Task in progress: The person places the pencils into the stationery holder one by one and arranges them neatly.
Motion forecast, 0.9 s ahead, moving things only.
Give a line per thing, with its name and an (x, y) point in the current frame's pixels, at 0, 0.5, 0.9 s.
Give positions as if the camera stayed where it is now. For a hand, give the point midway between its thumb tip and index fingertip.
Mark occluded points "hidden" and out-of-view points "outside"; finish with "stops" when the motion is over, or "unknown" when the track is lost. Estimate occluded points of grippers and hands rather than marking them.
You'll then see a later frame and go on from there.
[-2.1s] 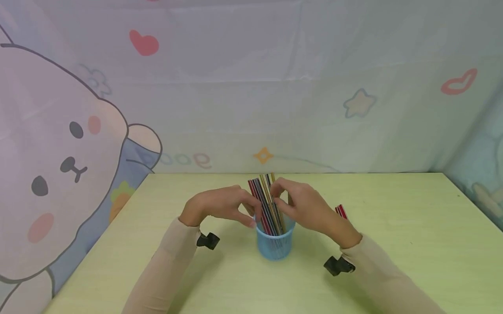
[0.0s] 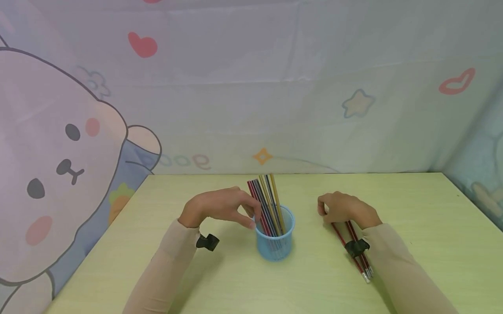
red striped pencil: (347, 247) (328, 231) (316, 211)
right hand: (318, 214) (310, 194) (311, 173)

